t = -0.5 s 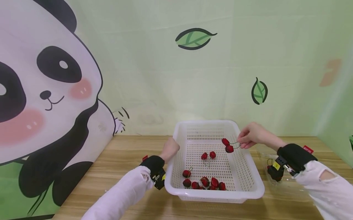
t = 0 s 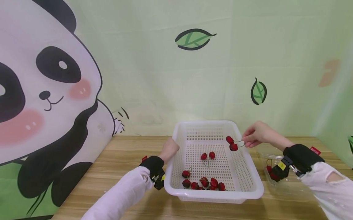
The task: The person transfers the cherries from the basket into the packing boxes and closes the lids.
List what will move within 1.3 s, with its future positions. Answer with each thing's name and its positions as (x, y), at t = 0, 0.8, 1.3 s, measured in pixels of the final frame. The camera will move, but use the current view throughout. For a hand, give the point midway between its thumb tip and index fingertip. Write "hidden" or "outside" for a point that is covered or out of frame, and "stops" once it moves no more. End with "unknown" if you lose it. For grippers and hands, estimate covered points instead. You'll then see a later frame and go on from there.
pair of red cherries: (232, 144) (245, 142) (251, 142)
right hand: (236, 138) (249, 137) (254, 138)

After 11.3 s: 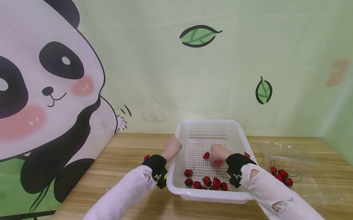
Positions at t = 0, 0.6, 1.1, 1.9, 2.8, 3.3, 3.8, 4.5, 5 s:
pair of red cherries: (208, 156) (208, 156) (207, 155) (208, 152) (209, 147) (211, 144) (213, 142) (220, 137) (225, 135)
right hand: (206, 157) (207, 157) (208, 156) (208, 152) (210, 148) (212, 145) (214, 143) (219, 139) (224, 137)

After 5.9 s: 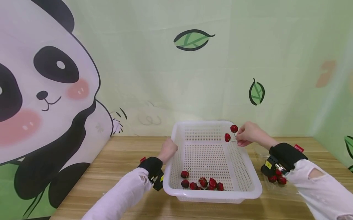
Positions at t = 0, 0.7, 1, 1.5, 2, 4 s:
pair of red cherries: (231, 133) (241, 133) (243, 132) (250, 132) (258, 135) hidden
right hand: (230, 137) (238, 137) (240, 136) (246, 136) (254, 140) unknown

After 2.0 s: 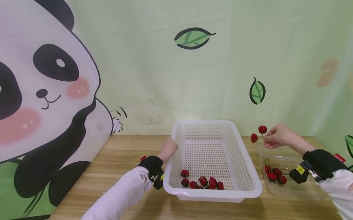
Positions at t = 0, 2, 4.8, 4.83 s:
pair of red cherries: (259, 134) hidden (293, 176) (293, 176)

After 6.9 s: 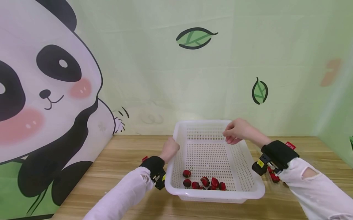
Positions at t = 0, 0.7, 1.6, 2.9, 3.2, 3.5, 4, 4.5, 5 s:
pair of red cherries: (187, 178) (187, 178) (187, 178) (187, 178) (187, 178) (187, 178) (187, 179) (189, 177) (193, 171)
right hand: (218, 134) (206, 140) (192, 150) (188, 163) (188, 163) (188, 164) (189, 167) (190, 164) (194, 160)

